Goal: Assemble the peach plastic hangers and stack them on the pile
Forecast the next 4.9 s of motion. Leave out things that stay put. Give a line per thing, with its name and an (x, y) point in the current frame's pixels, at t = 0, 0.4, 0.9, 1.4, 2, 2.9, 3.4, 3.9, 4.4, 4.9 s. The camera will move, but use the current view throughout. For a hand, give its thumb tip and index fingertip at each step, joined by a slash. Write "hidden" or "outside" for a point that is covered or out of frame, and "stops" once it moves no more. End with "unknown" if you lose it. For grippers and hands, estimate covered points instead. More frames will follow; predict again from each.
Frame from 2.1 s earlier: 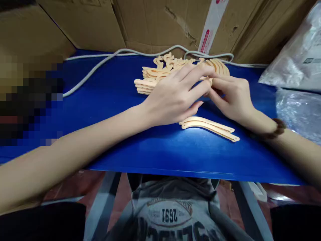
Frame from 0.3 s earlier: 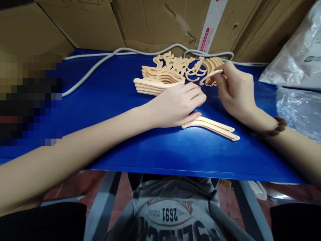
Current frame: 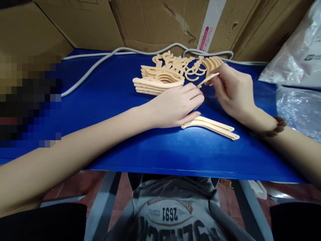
peach plastic hanger hook: (209, 78) (206, 83) (224, 45) (237, 73) (238, 75) (238, 80) (236, 81) (223, 89) (219, 91) (223, 85)
peach plastic hanger arm: (211, 127) (211, 127) (211, 127) (211, 127) (215, 124) (224, 117) (216, 95) (190, 112) (183, 112) (185, 108)
left hand: (199, 111)/(196, 108) (199, 112)/(194, 110) (199, 111)/(194, 110) (200, 109)/(191, 111) (197, 118)/(196, 117) (203, 112)/(196, 111) (220, 93)/(207, 92) (218, 106)/(198, 117) (203, 118)/(190, 112) (201, 107)/(192, 110)
right hand: (211, 76)/(208, 83) (207, 79)/(207, 84) (221, 53)/(211, 71) (227, 74)/(227, 84) (234, 76)/(226, 78) (232, 84)/(224, 86) (228, 93)/(218, 93) (219, 101)/(210, 101) (214, 103)/(207, 107) (218, 95)/(210, 94)

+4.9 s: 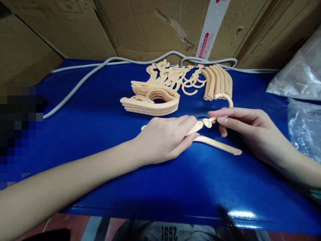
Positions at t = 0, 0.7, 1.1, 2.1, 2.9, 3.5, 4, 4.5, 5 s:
peach plastic hanger hook: (223, 107) (222, 110) (223, 111) (225, 114) (224, 114) (223, 126) (224, 126) (230, 122) (235, 115)
peach plastic hanger arm: (178, 131) (179, 132) (178, 131) (180, 133) (183, 133) (184, 138) (181, 138) (178, 138) (176, 135)
left hand: (197, 133)/(188, 132) (197, 135)/(199, 125) (198, 134)/(197, 126) (200, 139)/(190, 138) (202, 141)/(201, 134) (207, 154)/(206, 141) (206, 155)/(203, 142) (204, 154)/(203, 141) (204, 146)/(200, 132)
right hand: (217, 119)/(208, 115) (215, 120)/(207, 117) (216, 120)/(209, 116) (214, 128)/(206, 126) (215, 128)/(211, 132) (217, 139)/(211, 141) (218, 141)/(213, 141) (220, 142)/(214, 142) (222, 135)/(213, 135)

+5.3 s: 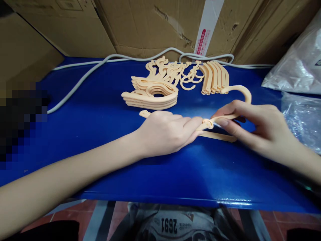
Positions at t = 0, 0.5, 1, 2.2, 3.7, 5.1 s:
peach plastic hanger hook: (236, 104) (235, 108) (232, 108) (194, 92) (201, 101) (200, 104)
peach plastic hanger arm: (174, 125) (173, 124) (172, 124) hidden (175, 139) (168, 141)
peach plastic hanger arm: (211, 135) (211, 135) (211, 135) (203, 134) (213, 136) (217, 126)
left hand: (201, 129)/(194, 122) (199, 128)/(204, 118) (198, 129)/(204, 122) (200, 121)/(197, 123) (201, 123)/(199, 132) (199, 123)/(206, 127)
right hand: (217, 122)/(214, 123) (212, 125)/(216, 128) (212, 127)/(216, 130) (201, 141)/(196, 135) (201, 141)/(200, 138) (207, 132)/(212, 130)

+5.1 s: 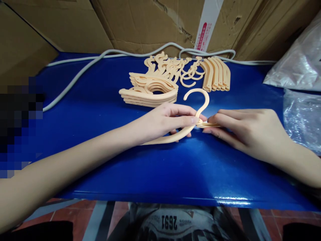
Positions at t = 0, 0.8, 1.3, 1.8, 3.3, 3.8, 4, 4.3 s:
peach plastic hanger hook: (202, 101) (202, 100) (206, 98) (204, 96) (203, 102) (203, 102) (196, 99) (202, 102)
peach plastic hanger arm: (218, 125) (218, 133) (218, 133) (217, 132) (221, 132) (226, 129) (227, 128) (228, 123)
left hand: (201, 121)/(207, 125) (201, 123)/(207, 125) (201, 123)/(205, 128) (199, 121)/(206, 125) (200, 124)/(195, 136) (199, 124)/(189, 141) (197, 123)/(184, 140) (197, 129)/(191, 139)
right hand: (208, 130)/(214, 128) (207, 135)/(207, 134) (206, 136)/(208, 135) (207, 134)/(210, 134) (202, 136)/(204, 134) (203, 136)/(206, 134) (206, 134)/(208, 133) (213, 124)/(212, 123)

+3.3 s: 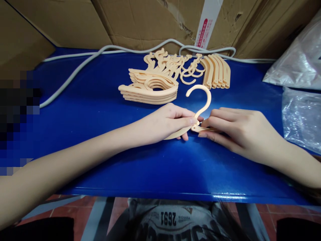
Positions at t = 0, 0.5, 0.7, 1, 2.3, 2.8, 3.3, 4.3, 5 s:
peach plastic hanger hook: (204, 99) (203, 98) (196, 95) (202, 98) (204, 101) (204, 101) (204, 102) (204, 94) (204, 99)
peach plastic hanger arm: (172, 136) hidden hidden hidden (172, 136) (171, 136) (172, 137) (178, 133) (170, 137)
peach plastic hanger arm: (221, 129) (225, 126) (227, 125) (228, 119) (235, 117) (234, 118) (236, 120) (233, 119) (234, 118)
left hand: (200, 120)/(195, 132) (199, 121)/(189, 137) (197, 120)/(184, 137) (198, 126)/(191, 136) (205, 121)/(192, 135) (202, 123)/(192, 137) (200, 128)/(189, 139) (201, 121)/(203, 123) (203, 122)/(205, 129)
right hand: (202, 133)/(204, 131) (203, 132)/(206, 131) (206, 131)/(208, 130) (213, 121)/(212, 120) (206, 128)/(211, 125) (206, 128)/(211, 126) (206, 130)/(211, 127) (208, 129)/(209, 125) (207, 128)/(211, 125)

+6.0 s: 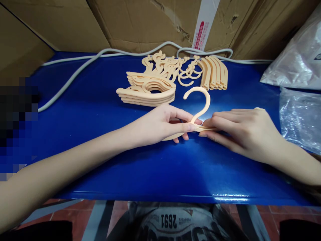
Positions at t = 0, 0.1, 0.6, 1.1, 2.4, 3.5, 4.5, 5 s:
peach plastic hanger hook: (202, 100) (202, 100) (201, 99) (203, 101) (200, 111) (199, 116) stops
peach plastic hanger arm: (170, 137) (169, 137) (175, 135) (180, 132) (164, 128) (175, 136) stops
peach plastic hanger arm: (228, 125) (228, 125) (221, 130) (220, 129) (210, 114) (206, 114) stops
left hand: (197, 129)/(202, 131) (198, 128)/(200, 133) (196, 123)/(189, 138) (196, 135)/(190, 136) (200, 139)/(176, 138) (198, 145)/(190, 139) (196, 147)/(193, 139) (196, 147)/(193, 138)
right hand: (204, 133)/(205, 130) (204, 133)/(205, 131) (206, 131)/(206, 132) (205, 131)/(205, 132) (208, 120)/(203, 109) (204, 122)/(201, 118) stops

